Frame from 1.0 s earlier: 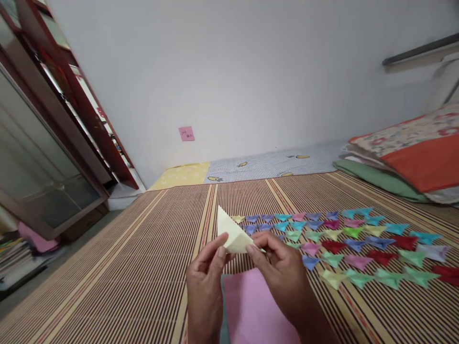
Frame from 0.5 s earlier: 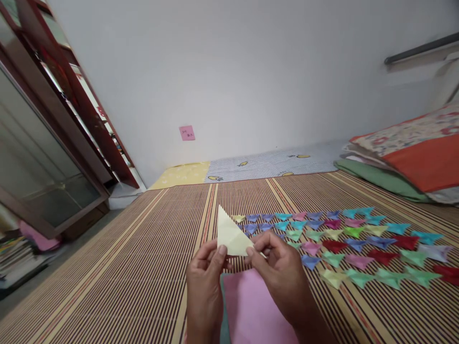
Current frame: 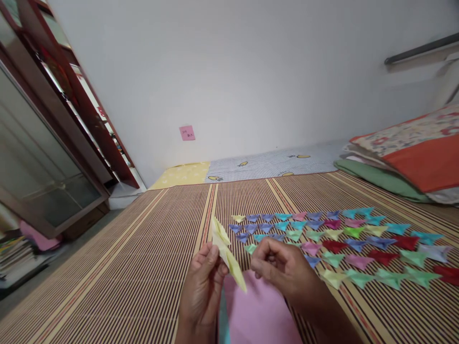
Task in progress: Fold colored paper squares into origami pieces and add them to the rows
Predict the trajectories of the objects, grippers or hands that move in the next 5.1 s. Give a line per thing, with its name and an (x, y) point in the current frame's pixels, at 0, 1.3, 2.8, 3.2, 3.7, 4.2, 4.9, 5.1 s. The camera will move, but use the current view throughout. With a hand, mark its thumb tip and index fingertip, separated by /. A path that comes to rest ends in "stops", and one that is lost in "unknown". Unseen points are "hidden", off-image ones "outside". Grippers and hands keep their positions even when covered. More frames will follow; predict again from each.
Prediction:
pale yellow folded paper: (227, 252) (239, 266) (234, 260) (245, 256) (251, 268) (259, 278) (240, 269) (231, 261)
left hand: (224, 245)/(217, 246) (234, 252)/(235, 250) (230, 255)/(231, 239) (239, 258)/(228, 231) (243, 257)/(240, 237) (252, 261)/(261, 278) (235, 253)/(242, 253) (227, 248)/(232, 244)
right hand: (250, 259)/(258, 269) (243, 259)/(243, 257) (254, 252)/(240, 253) (249, 243)/(251, 241) (249, 243)/(248, 250) (249, 248)/(253, 259) (243, 254)/(249, 263) (243, 255)/(249, 266)

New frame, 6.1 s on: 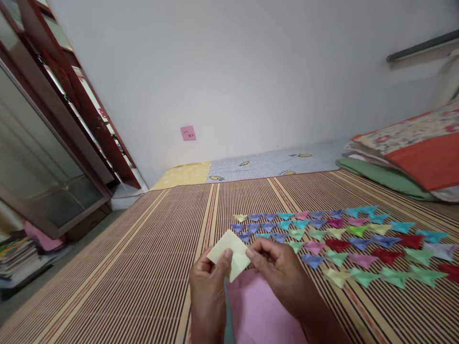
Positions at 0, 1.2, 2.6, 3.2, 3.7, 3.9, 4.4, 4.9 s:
pale yellow folded paper: (231, 253) (229, 255) (228, 271) (224, 268) (230, 263) (232, 261) (226, 246) (232, 261)
left hand: (231, 249)/(228, 242) (227, 250)/(230, 241) (212, 246)/(230, 256) (205, 246)/(225, 255) (221, 263)/(230, 250) (228, 273)/(229, 247) (213, 253)/(217, 236) (218, 250)/(227, 244)
right hand: (244, 252)/(251, 267) (242, 263)/(255, 282) (241, 264)/(239, 268) (242, 262)/(237, 262) (246, 252)/(242, 263) (244, 248)/(241, 245) (240, 249)/(237, 243) (243, 251)/(239, 245)

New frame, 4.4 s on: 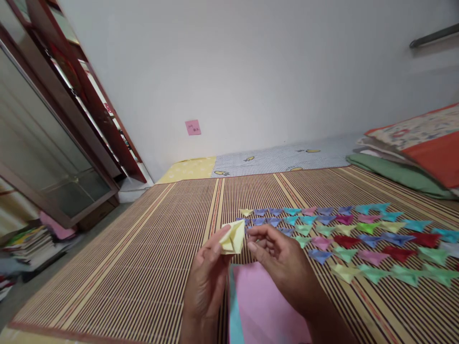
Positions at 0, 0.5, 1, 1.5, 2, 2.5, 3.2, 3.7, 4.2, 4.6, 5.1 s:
pale yellow folded paper: (234, 237) (240, 252) (243, 259) (248, 249) (246, 255) (230, 258) (241, 251) (237, 254) (235, 255) (233, 253) (234, 257)
left hand: (221, 243)/(225, 228) (227, 241)/(235, 236) (238, 250)/(243, 243) (240, 260)/(242, 245) (247, 262)/(239, 256) (241, 250)/(239, 243) (221, 240)/(225, 227) (236, 254)/(233, 240) (235, 254)/(229, 245) (235, 257)/(225, 245) (235, 256)/(229, 255)
right hand: (248, 240)/(245, 235) (252, 242)/(247, 237) (248, 250)/(245, 249) (254, 243)/(251, 226) (250, 245)/(248, 231) (253, 251)/(245, 243) (258, 237)/(256, 245) (252, 245)/(253, 256) (252, 256)/(242, 251) (249, 258)/(240, 250) (245, 250)/(242, 257)

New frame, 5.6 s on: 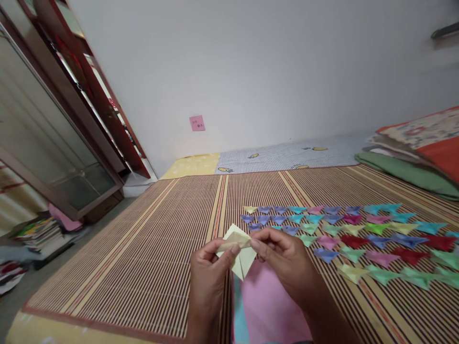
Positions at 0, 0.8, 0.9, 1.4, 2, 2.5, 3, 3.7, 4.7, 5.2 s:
pale yellow folded paper: (239, 251) (244, 258) (244, 262) (248, 264) (249, 267) (242, 255) (242, 256) (243, 256) (248, 266) (240, 255)
left hand: (240, 244)/(236, 245) (249, 249)/(245, 257) (252, 253)/(246, 261) (255, 259)/(249, 269) (257, 264)/(248, 272) (250, 249)/(241, 258) (248, 247)/(234, 256) (247, 244)/(230, 241) (258, 261)/(248, 268) (243, 246)/(241, 249)
right hand: (251, 239)/(251, 248) (249, 244)/(251, 252) (249, 246)/(248, 248) (252, 247)/(262, 260) (250, 248)/(258, 261) (249, 245)/(260, 261) (248, 243)/(263, 259) (249, 243)/(262, 259) (247, 247)/(253, 260) (242, 246)/(250, 260)

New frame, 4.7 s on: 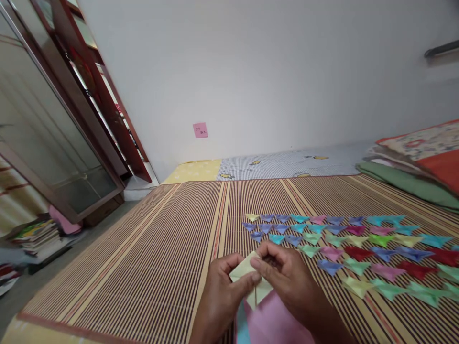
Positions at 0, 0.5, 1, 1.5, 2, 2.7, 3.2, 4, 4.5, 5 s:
pale yellow folded paper: (252, 277) (244, 265) (242, 264) (248, 270) (246, 276) (245, 237) (244, 240) (236, 247) (237, 252) (239, 252)
left hand: (263, 272)/(252, 279) (247, 256)/(245, 259) (247, 254)/(244, 259) (257, 268)/(253, 270) (248, 258)/(245, 275) (245, 251)/(241, 253) (242, 252)/(235, 251) (243, 251)/(231, 246) (247, 257)/(238, 255) (244, 253)/(242, 264)
right hand: (251, 257)/(257, 270) (247, 255)/(254, 270) (264, 244)/(265, 256) (255, 259)/(263, 272) (254, 268)/(267, 283) (247, 252)/(243, 250) (244, 252)/(238, 240) (243, 256)/(235, 246) (250, 252)/(248, 262) (249, 250)/(250, 261)

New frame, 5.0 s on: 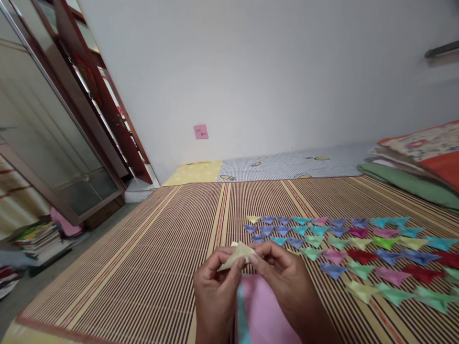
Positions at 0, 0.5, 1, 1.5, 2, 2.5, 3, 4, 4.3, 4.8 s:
pale yellow folded paper: (240, 255) (241, 249) (241, 252) (243, 254) (242, 255) (242, 256) (240, 256) (250, 266) (252, 264) (255, 263)
left hand: (245, 257)/(243, 268) (245, 253)/(243, 267) (244, 255)/(242, 264) (244, 254)/(239, 260) (243, 253)/(230, 250) (246, 254)/(233, 251) (242, 254)/(229, 245) (262, 267)/(245, 246) (261, 266)/(255, 272) (262, 266)/(264, 270)
right hand: (250, 254)/(251, 265) (253, 254)/(256, 266) (256, 253)/(259, 268) (257, 253)/(262, 270) (256, 252)/(262, 267) (255, 253)/(261, 265) (256, 253)/(262, 273) (254, 251)/(258, 270) (256, 248)/(260, 267) (260, 246)/(263, 264)

